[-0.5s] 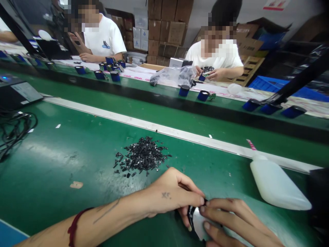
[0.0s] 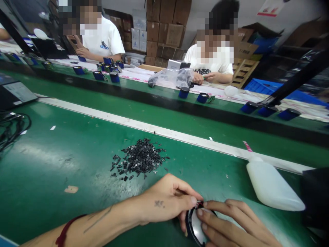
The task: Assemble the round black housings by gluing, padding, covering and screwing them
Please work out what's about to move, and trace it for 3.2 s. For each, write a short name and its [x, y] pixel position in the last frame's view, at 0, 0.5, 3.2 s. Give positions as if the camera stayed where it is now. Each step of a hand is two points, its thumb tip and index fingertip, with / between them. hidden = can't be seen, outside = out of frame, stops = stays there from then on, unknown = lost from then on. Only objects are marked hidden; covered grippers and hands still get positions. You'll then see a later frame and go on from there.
round black housing: [200, 224] [202, 220] [214, 208]
silver metal plate: [201, 225] [203, 222] [216, 206]
left hand: [199, 203]/[207, 204] [203, 214]/[204, 204] [239, 205]/[201, 184]

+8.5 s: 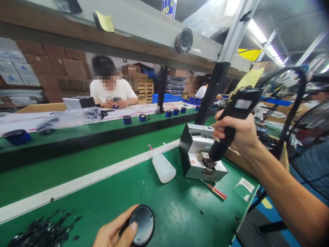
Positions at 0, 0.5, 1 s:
black electric screwdriver: [233, 123] [247, 121] [244, 131]
right hand: [215, 114]/[219, 116] [231, 120]/[233, 116] [224, 132]/[222, 125]

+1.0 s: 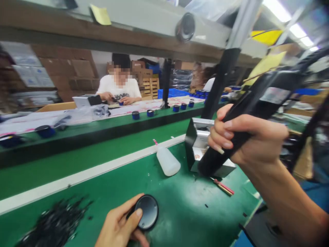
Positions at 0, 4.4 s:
black electric screwdriver: [246, 122] [245, 177]
right hand: [225, 125]/[223, 117] [177, 240]/[171, 182]

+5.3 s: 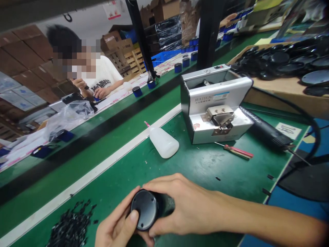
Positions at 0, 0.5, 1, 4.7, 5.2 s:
black electric screwdriver: [265, 130] [265, 130] [265, 130] [320, 92] hidden
right hand: [151, 239]/[148, 213] [148, 243]/[142, 214] [149, 243]/[138, 200] [303, 57]/[278, 79] unknown

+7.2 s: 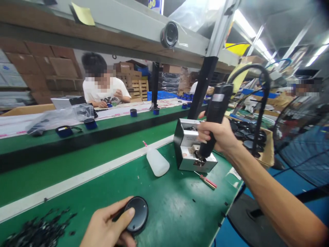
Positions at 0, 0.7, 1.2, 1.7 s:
round black housing: hidden [135, 220] [133, 221] [136, 211]
round black cover: hidden [136, 217] [134, 219] [137, 209]
black electric screwdriver: [215, 122] [117, 148] [105, 158] [215, 116]
right hand: [197, 126]/[201, 118] [87, 186]/[94, 167] [92, 193]/[114, 181] [198, 124]/[203, 119]

